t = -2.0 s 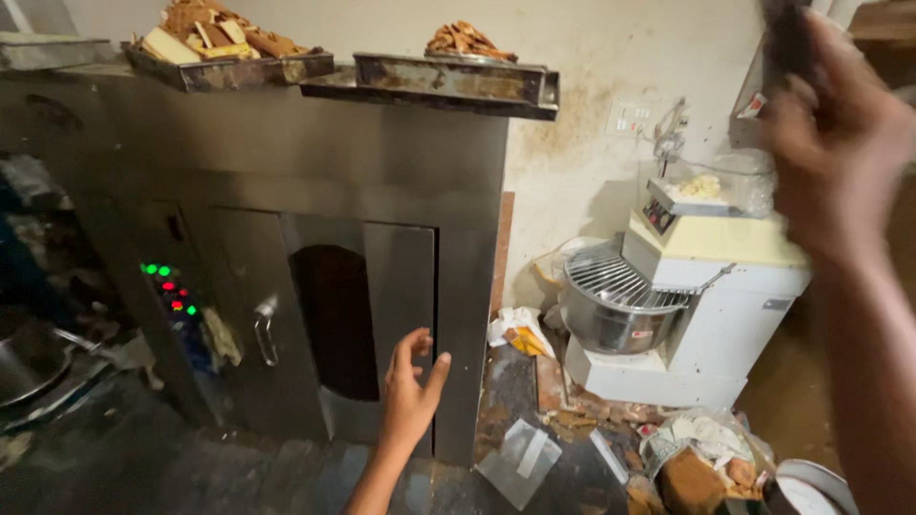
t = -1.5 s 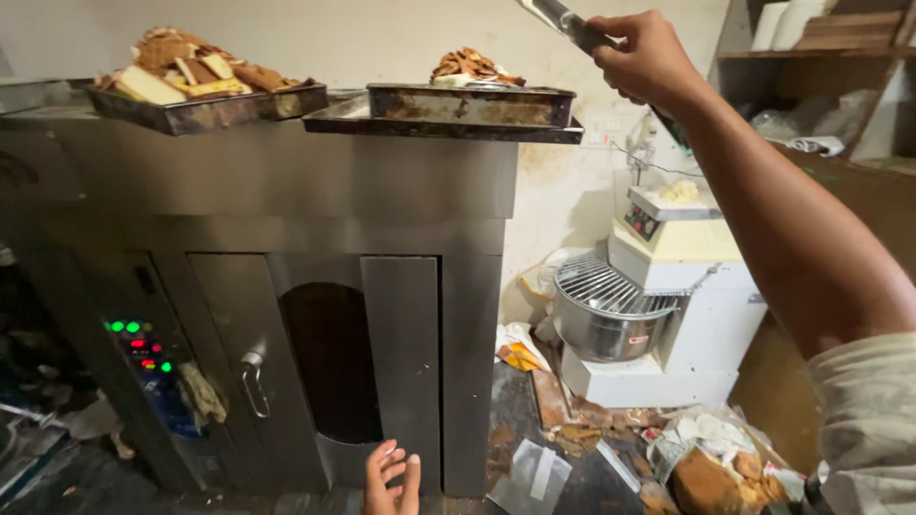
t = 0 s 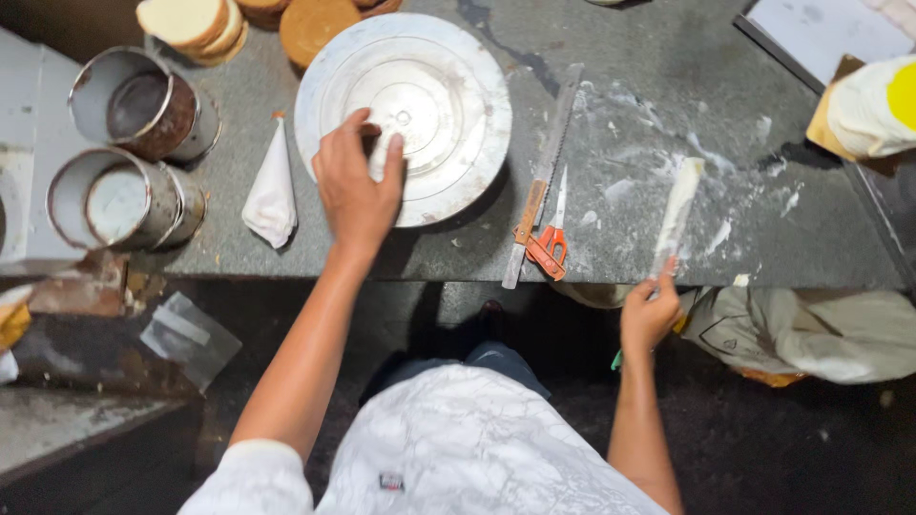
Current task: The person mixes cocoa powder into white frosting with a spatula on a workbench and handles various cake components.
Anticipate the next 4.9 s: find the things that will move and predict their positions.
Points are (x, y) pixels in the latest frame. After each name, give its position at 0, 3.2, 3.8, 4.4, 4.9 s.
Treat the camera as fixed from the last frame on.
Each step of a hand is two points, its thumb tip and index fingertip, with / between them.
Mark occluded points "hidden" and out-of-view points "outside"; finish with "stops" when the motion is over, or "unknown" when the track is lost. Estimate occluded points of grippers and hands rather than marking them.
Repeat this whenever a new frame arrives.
long metal spatula with green handle: (667, 246) hidden outside (404, 103) (582, 176)
red and white plastic frosting tub: hidden outside (109, 8) (284, 183) (342, 96)
left hand: (398, 137)/(361, 105) outside outside (246, 182)/(193, 154) (344, 45)/(275, 37)

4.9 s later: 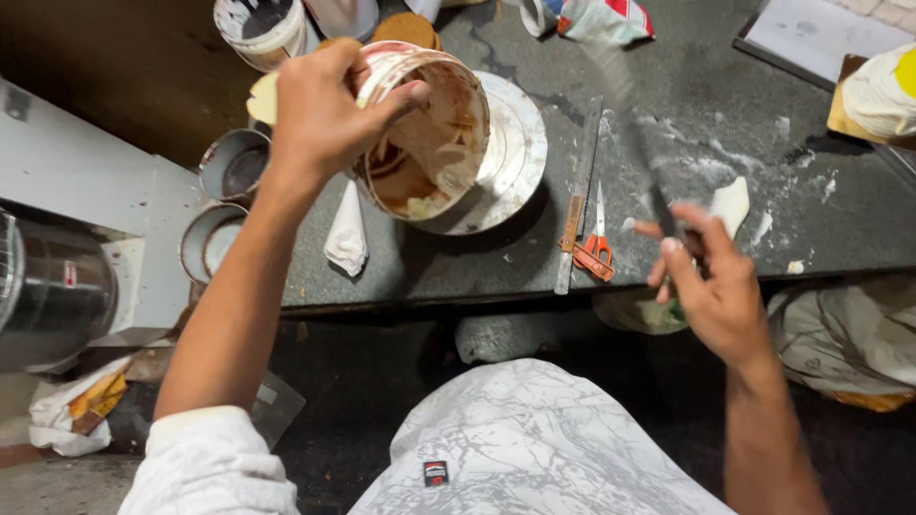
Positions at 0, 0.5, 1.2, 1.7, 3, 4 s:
long metal spatula with green handle: (651, 186) (506, 139) (463, 198) (572, 202) (744, 270) (562, 212)
red and white plastic frosting tub: (418, 132) (408, 114) (388, 99) (440, 59) (507, 160) (447, 154)
left hand: (422, 86)/(361, 86) (450, 90)/(425, 58) (403, 95)/(373, 47) (395, 13)/(369, 50) (472, 136)/(474, 140) (453, 145)/(404, 153)
right hand: (664, 243)/(674, 204) (544, 190)/(511, 133) (476, 227)/(463, 194) (610, 260)/(598, 205) (739, 305)/(744, 294) (637, 265)/(626, 225)

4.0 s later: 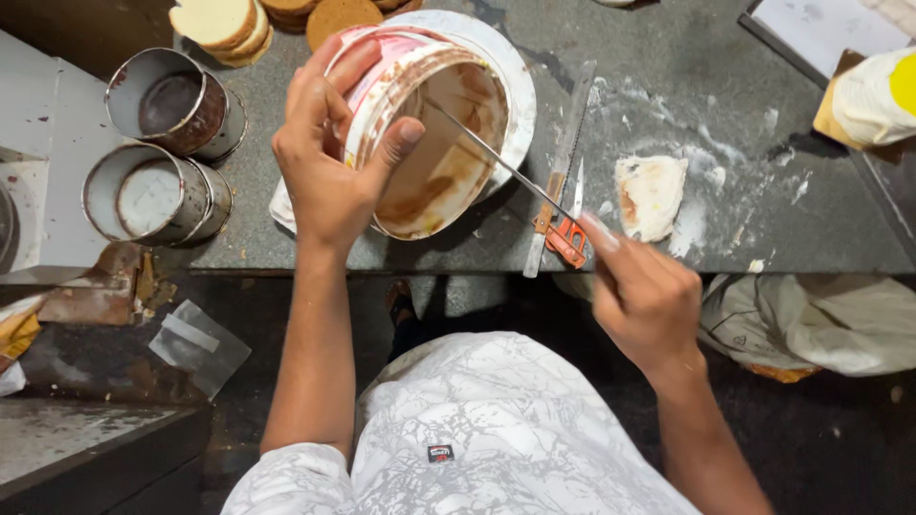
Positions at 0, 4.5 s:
long metal spatula with green handle: (537, 193) (526, 151)
left hand: (421, 124)/(365, 126) outside
right hand: (607, 254)/(601, 215) (497, 218)/(524, 198)

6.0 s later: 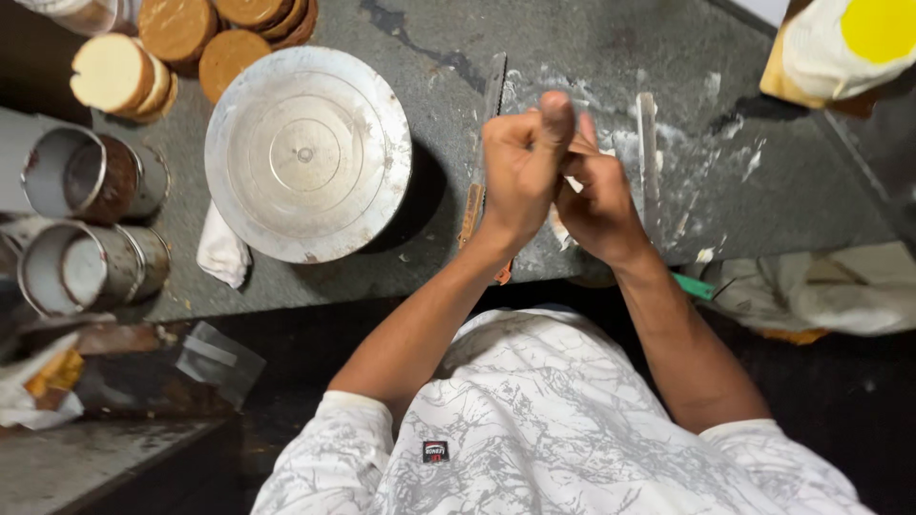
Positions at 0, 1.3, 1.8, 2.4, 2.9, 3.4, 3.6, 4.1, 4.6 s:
long metal spatula with green handle: (648, 193) (648, 193) hidden hidden hidden hidden (668, 166) (635, 193) (635, 193)
small piping bag of chocolate cream: (555, 150) (608, 49) (604, 36) (585, 15) (598, 39) (606, 35) (533, 45) (394, 284) hidden
left hand: (555, 111)/(578, 162) (656, 29)/outside (659, 86)/(562, 10) outside (650, 8)/(630, 11) (642, 15)/(625, 17) (576, 27)/(553, 12) (414, 297)/(393, 272) (267, 306)/(219, 306)
right hand: (554, 190)/(531, 179) (600, 118)/(611, 128) (677, 64)/(647, 62) (619, 98)/(615, 99) (622, 115)/(621, 124) (627, 121)/(617, 120) (618, 123)/(632, 101) (507, 255)/(512, 206) (499, 253)/(515, 197)

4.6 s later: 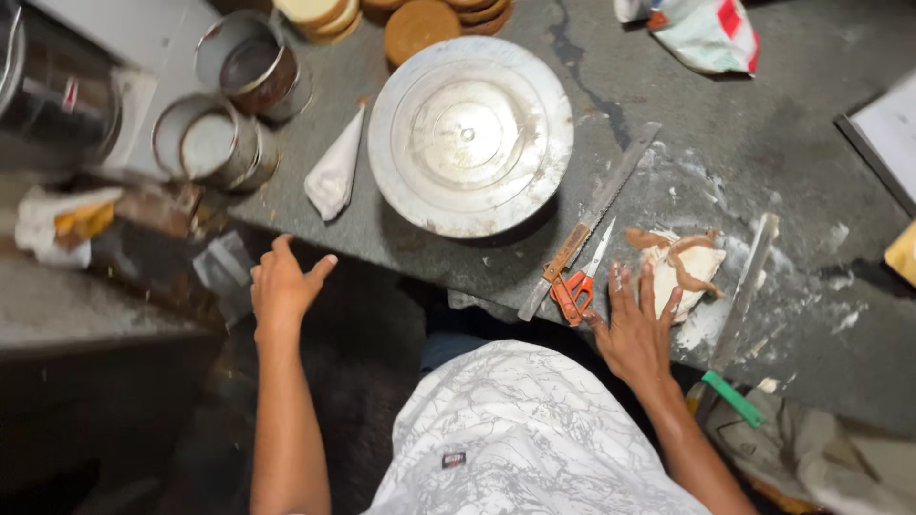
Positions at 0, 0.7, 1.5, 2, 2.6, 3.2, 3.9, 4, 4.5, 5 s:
cocoa powder bag: hidden hidden hidden hidden hidden outside outside outside outside (541, 45)
left hand: (337, 262)/(287, 242) (350, 217)/(291, 172) (349, 208)/(301, 175) (300, 81)/(256, 43) outside outside outside outside outside outside
right hand: (585, 308)/(620, 263) (557, 321)/(613, 294) (462, 256)/(483, 234) (535, 146)/(584, 109) outside outside outside outside outside (517, 138)/(528, 101)

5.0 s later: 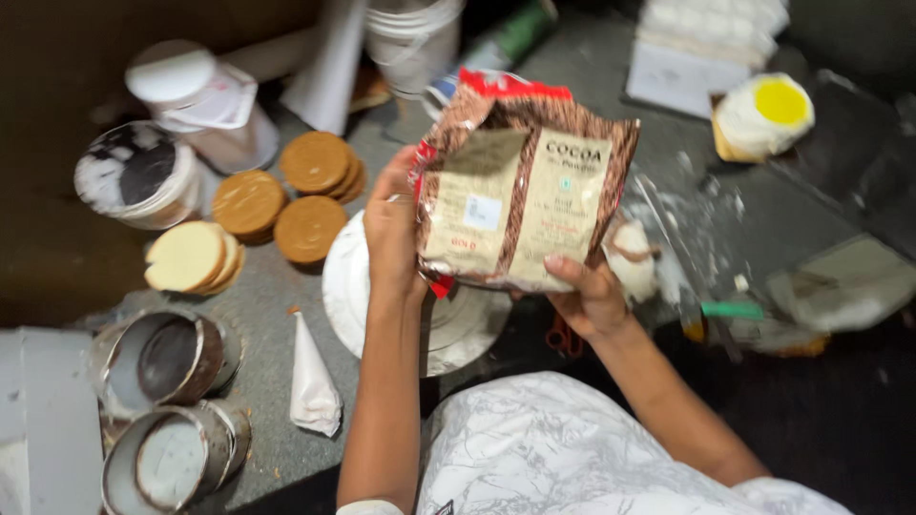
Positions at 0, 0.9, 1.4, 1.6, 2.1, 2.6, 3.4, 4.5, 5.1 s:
long metal spatula with green handle: hidden (773, 273) (799, 292) (809, 319) (744, 317) (751, 272) (759, 266) (883, 263) (869, 263)
cocoa powder bag: (522, 186) (586, 199) (578, 218) (565, 216) (557, 243) (561, 222) (604, 194) (668, 171) (672, 170)
left hand: (415, 175)/(435, 158) (570, 233)/(534, 219) (568, 251)/(519, 236) (549, 252)/(516, 235) (538, 264)/(500, 240) (544, 252)/(504, 235) (605, 214)/(540, 207) (670, 178)/(624, 155) (674, 175)/(636, 156)
right hand: (549, 265)/(529, 229) (734, 330)/(740, 290) (771, 324)/(767, 304) (777, 358)/(793, 328) (731, 353)/(735, 323) (715, 294)/(713, 283) (722, 295)/(714, 289) (805, 300)/(787, 288) (792, 298)/(776, 288)

